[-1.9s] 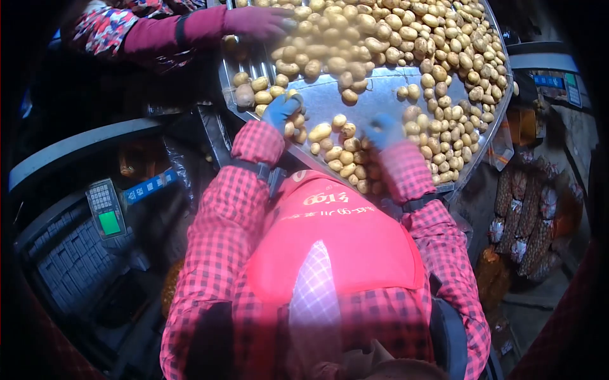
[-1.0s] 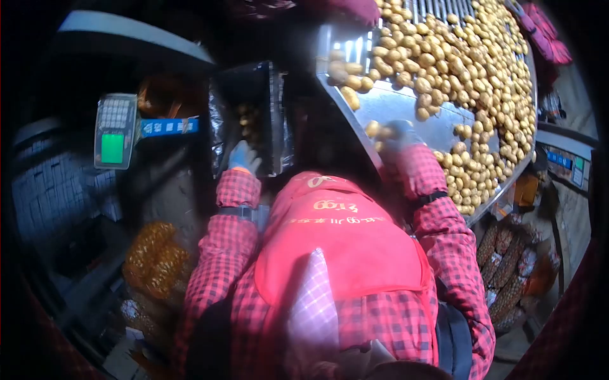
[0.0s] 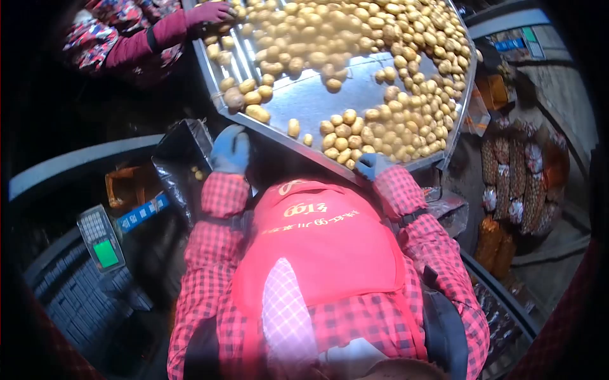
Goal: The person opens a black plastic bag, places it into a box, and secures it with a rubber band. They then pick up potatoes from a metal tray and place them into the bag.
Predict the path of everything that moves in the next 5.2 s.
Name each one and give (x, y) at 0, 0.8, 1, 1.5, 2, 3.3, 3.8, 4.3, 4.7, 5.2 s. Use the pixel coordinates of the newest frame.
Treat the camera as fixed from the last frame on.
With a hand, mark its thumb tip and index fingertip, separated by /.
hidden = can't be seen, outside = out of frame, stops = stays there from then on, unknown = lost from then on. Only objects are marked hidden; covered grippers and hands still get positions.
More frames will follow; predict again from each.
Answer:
handful of yellow potatoes: (258, 113) (284, 115) (309, 158) (329, 166) (328, 164) (227, 175) hidden hidden hidden hidden
handful of yellow potatoes: hidden hidden hidden hidden hidden (347, 99) (299, 138) (278, 130) (279, 127) (282, 124)
left hand: (241, 136)/(238, 131) (280, 103)/(286, 102) (312, 129)/(320, 126) (337, 144)/(345, 147) (322, 134)/(347, 146) (210, 165)/(220, 148) (257, 131)/(274, 129) (279, 108)/(283, 111) (281, 104)/(285, 111) (285, 100)/(288, 107)
right hand: (356, 163)/(357, 163) (363, 108)/(369, 101) (350, 119)/(353, 108) (360, 143)/(357, 120) (383, 132)/(400, 117) (341, 103)/(349, 93) (308, 143)/(310, 120) (410, 126)/(429, 120) (416, 95)/(432, 87) (422, 74)/(427, 68)

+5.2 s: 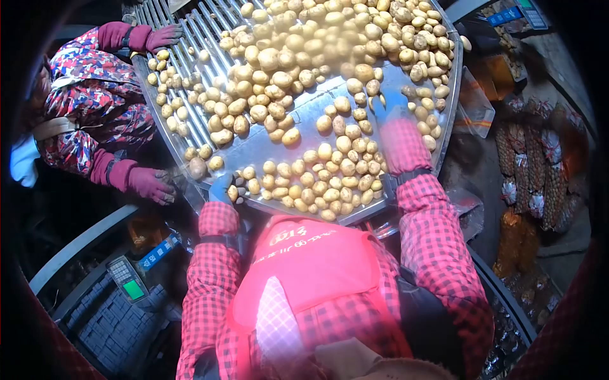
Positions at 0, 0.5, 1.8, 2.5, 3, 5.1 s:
handful of yellow potatoes: (233, 193) (283, 192) (272, 204) (263, 203) (251, 214) (252, 214)
left hand: (230, 171)/(237, 174) (285, 167)/(302, 167) (262, 187)/(278, 180) (246, 180)/(272, 181) (243, 199)/(259, 185) (237, 203)/(256, 194)
right hand: (374, 102)/(383, 89) (333, 95)/(341, 80) (250, 141)/(244, 120) (284, 139)/(286, 124) (248, 162)/(246, 141) (342, 122)/(343, 105)

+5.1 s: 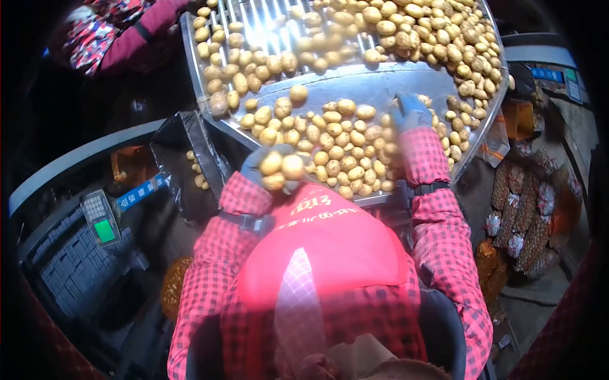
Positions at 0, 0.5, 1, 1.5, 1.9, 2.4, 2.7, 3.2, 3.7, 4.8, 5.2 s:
handful of yellow potatoes: hidden hidden (281, 103) (254, 87) (254, 127) (270, 119) (201, 176) (189, 172) hidden hidden hidden
handful of yellow potatoes: hidden hidden hidden hidden hidden hidden hidden hidden hidden (308, 114) (329, 169)
left hand: (267, 151)/(289, 148) (214, 149)/(206, 139) (279, 110)/(280, 91) (251, 89)/(254, 76) (269, 132)/(261, 121) (269, 130)/(267, 110) (198, 175)/(198, 166) (197, 167)/(193, 163) (289, 130)/(295, 118) (314, 111)/(317, 105) (340, 148)/(347, 153)
right hand: (394, 105)/(401, 90) (393, 103)/(394, 97) (379, 107)/(382, 92) (387, 122)/(393, 102) (396, 116)/(408, 97) (378, 129)/(387, 115) (245, 158)/(237, 135) (279, 170)/(278, 154) (368, 167)/(373, 148) (382, 158)/(390, 134) (384, 155)/(396, 130)

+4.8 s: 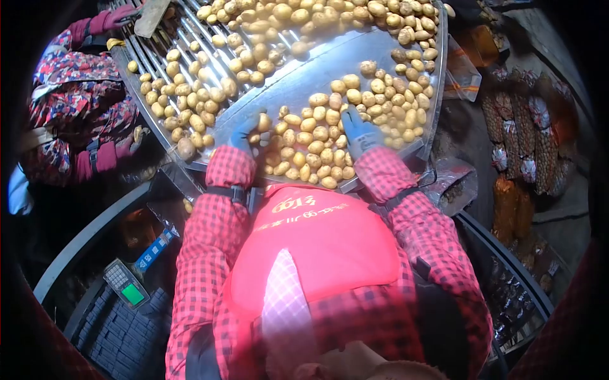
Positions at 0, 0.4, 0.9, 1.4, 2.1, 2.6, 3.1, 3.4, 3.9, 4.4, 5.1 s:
handful of yellow potatoes: (261, 126) (291, 168) (289, 173) (306, 170) (293, 148) (307, 138) (294, 121) (271, 116) (184, 184) (182, 213) hidden
left hand: (263, 121)/(266, 115) (290, 145)/(304, 147) (283, 148)/(302, 146) (293, 135)/(324, 144) (295, 144)/(308, 131) (295, 111)/(323, 112) (272, 97)/(302, 92) (243, 100)/(273, 89) (171, 183)/(173, 171) (181, 214)/(184, 210) (254, 127)/(243, 106)
right hand: (349, 137)/(347, 112) (347, 134)/(348, 106) (408, 115)/(416, 116) (340, 156)/(339, 138) (417, 91)/(417, 81) (380, 80)/(379, 63) (355, 71)/(353, 61) (382, 41)/(397, 26) (315, 125)/(322, 96) (322, 113)/(317, 91) (326, 137)/(324, 110)

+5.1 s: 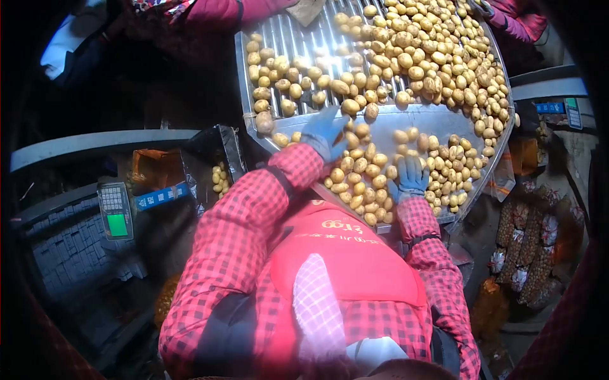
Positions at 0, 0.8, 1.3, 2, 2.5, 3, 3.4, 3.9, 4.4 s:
handful of yellow potatoes: hidden (313, 106) (299, 137) (320, 149) (339, 162) (306, 178) (292, 177) (213, 195) hidden
left hand: (344, 142)/(345, 119) (316, 100)/(316, 91) (300, 143)/(293, 136) (292, 104)/(295, 89) (343, 145)/(354, 147) (290, 153)/(321, 160) (275, 154)/(306, 158) (198, 186)/(212, 179) (276, 146)/(274, 137)
right hand: (389, 181)/(400, 158) (390, 146)/(396, 133) (354, 124)/(370, 108) (448, 152)/(437, 146) (344, 153)/(348, 124) (351, 134)/(360, 126) (310, 168)/(310, 153) (385, 178)/(391, 151) (339, 186)/(338, 167)

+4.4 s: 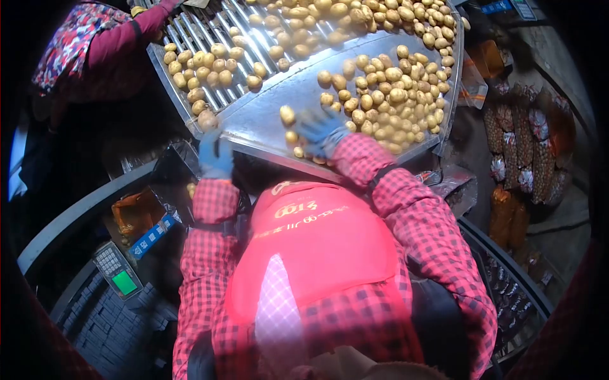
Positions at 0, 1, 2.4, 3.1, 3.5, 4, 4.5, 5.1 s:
oval yellow potato: hidden hidden hidden (419, 56) (483, 58) hidden hidden hidden
left hand: (225, 139)/(220, 131) (253, 116)/(244, 121) (251, 116)/(242, 121) (253, 113)/(245, 120) (252, 115)/(243, 122) (250, 117)/(240, 122) (251, 115)/(246, 121) (253, 116)/(246, 121)
right hand: (304, 150)/(294, 131) (427, 102)/(441, 96) (471, 82)/(467, 81) (407, 72)/(416, 68) (480, 62)/(484, 65) (360, 96)/(366, 68) (404, 98)/(423, 85) (382, 118)/(391, 96)

